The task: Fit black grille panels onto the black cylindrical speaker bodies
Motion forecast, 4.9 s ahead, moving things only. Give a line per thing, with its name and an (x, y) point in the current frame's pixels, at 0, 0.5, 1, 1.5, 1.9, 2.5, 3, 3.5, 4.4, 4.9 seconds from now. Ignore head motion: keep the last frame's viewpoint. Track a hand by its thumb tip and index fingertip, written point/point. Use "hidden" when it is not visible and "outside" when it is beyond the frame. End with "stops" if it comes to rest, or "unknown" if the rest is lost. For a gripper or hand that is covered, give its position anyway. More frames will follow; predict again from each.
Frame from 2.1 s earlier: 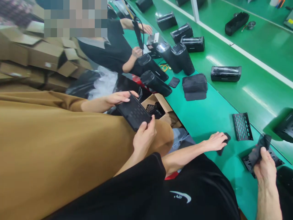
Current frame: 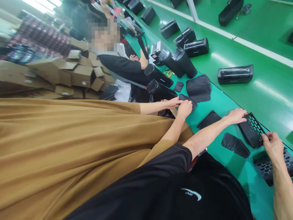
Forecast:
black perforated grille panel: (254, 129) (270, 165) (268, 191) (275, 210) (277, 215) (274, 205) (272, 205) (273, 203) (277, 204) (276, 204)
black mesh cloth sheet: (249, 133) (257, 163) (262, 177) (266, 190) (268, 193) (266, 186) (265, 186) (265, 185) (268, 185) (267, 185)
left hand: (246, 121)/(246, 117) (251, 146)/(241, 139) unknown
right hand: (262, 134)/(265, 137) (280, 172)/(283, 165) (287, 200)/(289, 191) outside outside (291, 203)/(290, 194) (287, 200)/(288, 193) (289, 202)/(290, 195) (291, 203)/outside (283, 204)/(290, 199)

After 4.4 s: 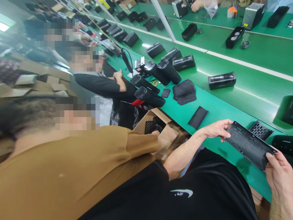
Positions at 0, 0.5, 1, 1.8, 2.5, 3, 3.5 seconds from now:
black perforated grille panel: (250, 145) (249, 144) (250, 142) (250, 142) (244, 139) (215, 110) (203, 118)
black mesh cloth sheet: (249, 145) (248, 145) (249, 143) (249, 142) (243, 139) (215, 110) (203, 118)
left hand: (232, 138)/(233, 127) (232, 137)/(234, 126) (232, 135)/(234, 124) (233, 129)/(234, 124) (231, 124)/(230, 123) (182, 115)/(194, 111) (190, 114)/(207, 113)
right hand: (265, 152)/(268, 149) (260, 154)/(267, 153) (260, 155)/(263, 152) (262, 153)/(261, 150) (259, 147)/(261, 154) (237, 112)/(237, 114) (229, 86)/(231, 77)

